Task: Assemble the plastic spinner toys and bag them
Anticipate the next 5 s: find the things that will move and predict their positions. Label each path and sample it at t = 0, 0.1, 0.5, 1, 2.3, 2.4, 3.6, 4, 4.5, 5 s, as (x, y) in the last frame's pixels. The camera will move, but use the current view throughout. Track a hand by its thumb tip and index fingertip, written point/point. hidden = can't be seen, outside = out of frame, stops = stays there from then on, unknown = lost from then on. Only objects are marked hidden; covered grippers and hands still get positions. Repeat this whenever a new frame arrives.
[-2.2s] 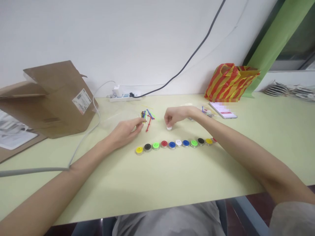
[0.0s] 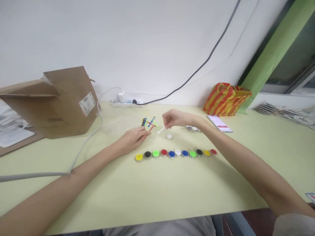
white plastic stick: (162, 130) (164, 132) (165, 136) stops
left hand: (147, 135)/(152, 136) (147, 135)/(151, 136) (147, 135)/(151, 135) (147, 136)/(151, 137) (147, 136)/(152, 137) (147, 135)/(151, 137) (150, 138)/(155, 141) (143, 132)/(147, 133) (145, 135)/(144, 137) (142, 135)/(139, 138)
right hand: (166, 129)/(167, 126) (169, 133)/(169, 130) (171, 135)/(171, 135) (171, 138)/(173, 137) (171, 137)/(170, 139) (168, 142)/(168, 144) (173, 122)/(172, 126) (169, 126)/(162, 124) (150, 132)/(148, 131) (160, 116)/(156, 116)

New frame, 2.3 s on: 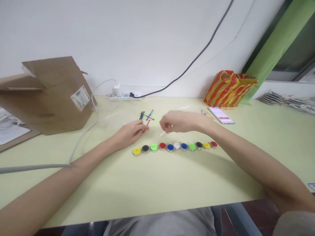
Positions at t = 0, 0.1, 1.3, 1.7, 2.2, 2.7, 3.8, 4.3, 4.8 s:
yellow plastic stick: hidden hidden hidden hidden hidden hidden hidden (147, 118) (150, 130)
left hand: (144, 130)/(150, 131) (144, 129)/(149, 131) (147, 132)/(153, 135) (140, 125)/(144, 127) (143, 129)/(142, 131) (140, 129)/(136, 132) (142, 126)/(139, 131) (142, 124)/(144, 118) (148, 132)/(145, 138)
right hand: (169, 131)/(168, 132) (166, 136)/(166, 137) (171, 115)/(170, 119) (167, 120)/(160, 117) (148, 125)/(145, 125) (158, 109)/(154, 109) (151, 106)/(150, 107) (156, 119)/(153, 120) (156, 132)/(156, 132)

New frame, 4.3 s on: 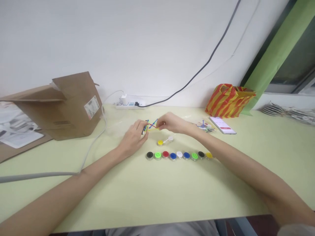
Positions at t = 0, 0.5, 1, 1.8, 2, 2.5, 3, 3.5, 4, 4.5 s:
black spinner disc: (150, 155) (150, 155) (150, 155) (150, 155) (150, 155) (150, 155) (150, 155) (150, 155) (148, 144) (148, 143)
yellow plastic stick: (152, 127) (155, 138) (157, 136) (159, 138) (160, 139) (160, 140) (160, 142) (164, 144) stops
left hand: (146, 132)/(149, 127) (152, 140)/(149, 145) (155, 138)/(147, 145) (153, 141)/(159, 141) (152, 142)/(159, 143) (153, 142)/(158, 144) (153, 143)/(160, 144) (155, 156)/(150, 156) (152, 147)/(147, 145) (153, 147)/(149, 145)
right hand: (160, 128)/(157, 129) (160, 140)/(160, 140) (162, 137)/(161, 136) (162, 138)/(164, 139) (163, 139)/(165, 140) (163, 140)/(167, 140) (163, 140)/(167, 141) (164, 133)/(167, 134) (165, 125)/(163, 126) (158, 119)/(155, 119)

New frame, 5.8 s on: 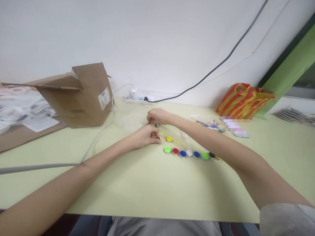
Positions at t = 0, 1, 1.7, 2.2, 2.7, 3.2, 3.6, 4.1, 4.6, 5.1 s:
yellow spinner disc: (169, 139) (169, 139) (169, 139) (169, 139) (169, 139) (169, 139) (169, 139) (169, 139) (176, 135) (180, 133)
black spinner disc: hidden (159, 138) (158, 138) (159, 139) (158, 140) (158, 141) (158, 141) (158, 140) (160, 135) (165, 135)
yellow plastic stick: (172, 140) (172, 140) (172, 140) (172, 140) (172, 140) hidden hidden hidden (177, 136) (181, 134)
black plastic stick: hidden (153, 139) (153, 140) (153, 140) (152, 142) (152, 142) (152, 142) (154, 142) (160, 135) (164, 135)
left hand: (163, 143)/(159, 141) (161, 135)/(149, 144) (160, 139)/(150, 146) (159, 140)/(148, 145) (160, 141)/(148, 147) (160, 141)/(147, 145) (159, 143)/(147, 147) (161, 141)/(151, 149) (162, 137)/(156, 144) (166, 135)/(164, 139)
right hand: (153, 122)/(151, 124) (160, 134)/(161, 137) (160, 135)/(162, 138) (161, 136)/(163, 138) (160, 137)/(162, 139) (158, 138)/(160, 140) (156, 138)/(157, 138) (159, 135)/(160, 132) (177, 137)/(174, 135) (181, 132)/(172, 126)

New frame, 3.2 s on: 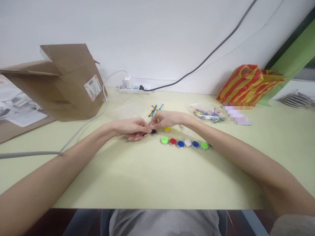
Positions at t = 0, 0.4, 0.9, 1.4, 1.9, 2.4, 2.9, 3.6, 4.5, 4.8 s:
yellow spinner disc: (166, 130) (166, 130) (166, 130) (173, 125) (177, 123) stops
black spinner disc: (154, 132) (153, 132) (154, 131) (156, 126) (161, 126) (166, 122) (168, 122) (172, 123) stops
green spinner disc: (164, 140) (164, 140) (164, 140) (164, 140) (164, 140) (164, 140) (164, 138) (160, 131) stops
black plastic stick: (148, 133) (148, 134) (151, 133) (156, 125) (162, 125) (169, 124) (175, 125) stops
left hand: (155, 132)/(141, 137) (154, 134)/(141, 139) (156, 132)/(146, 141) (157, 128)/(152, 136) (161, 126)/(160, 129) (160, 128)/(167, 129) (165, 141)/(167, 136) (152, 114)/(153, 120) (150, 120)/(151, 124) (151, 119)/(155, 119)
right hand: (153, 129)/(155, 131) (152, 129)/(152, 129) (155, 126)/(155, 123) (173, 127)/(171, 125) (178, 121)/(169, 116) (169, 120)/(165, 119) (174, 122)/(171, 123) (164, 106)/(162, 107) (169, 100)/(170, 103) (175, 99)/(172, 99)

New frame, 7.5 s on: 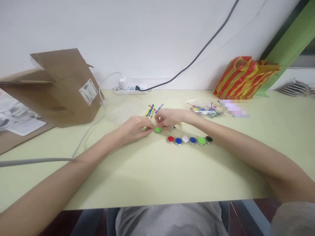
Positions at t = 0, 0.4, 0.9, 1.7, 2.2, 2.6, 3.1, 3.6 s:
green spinner disc: (157, 130) (155, 129) (157, 129) (161, 125) (164, 123) stops
red spinner disc: (170, 139) (170, 139) (170, 139) (170, 139) (170, 139) (158, 138) (150, 129) (152, 129)
green plastic stick: (156, 127) (154, 127) (156, 128) hidden hidden (162, 125) stops
left hand: (154, 130)/(157, 132) (153, 128)/(153, 132) (154, 126)/(150, 128) (149, 120)/(157, 114) (160, 133)/(167, 132) (161, 138)/(158, 141) (154, 130)/(153, 131) (144, 115)/(143, 118)
right hand: (162, 127)/(161, 128) (161, 130)/(157, 130) (164, 127)/(163, 131) (161, 120)/(160, 118) (163, 114)/(162, 113) (165, 108)/(165, 109) (156, 113)/(151, 113) (153, 115)/(152, 116)

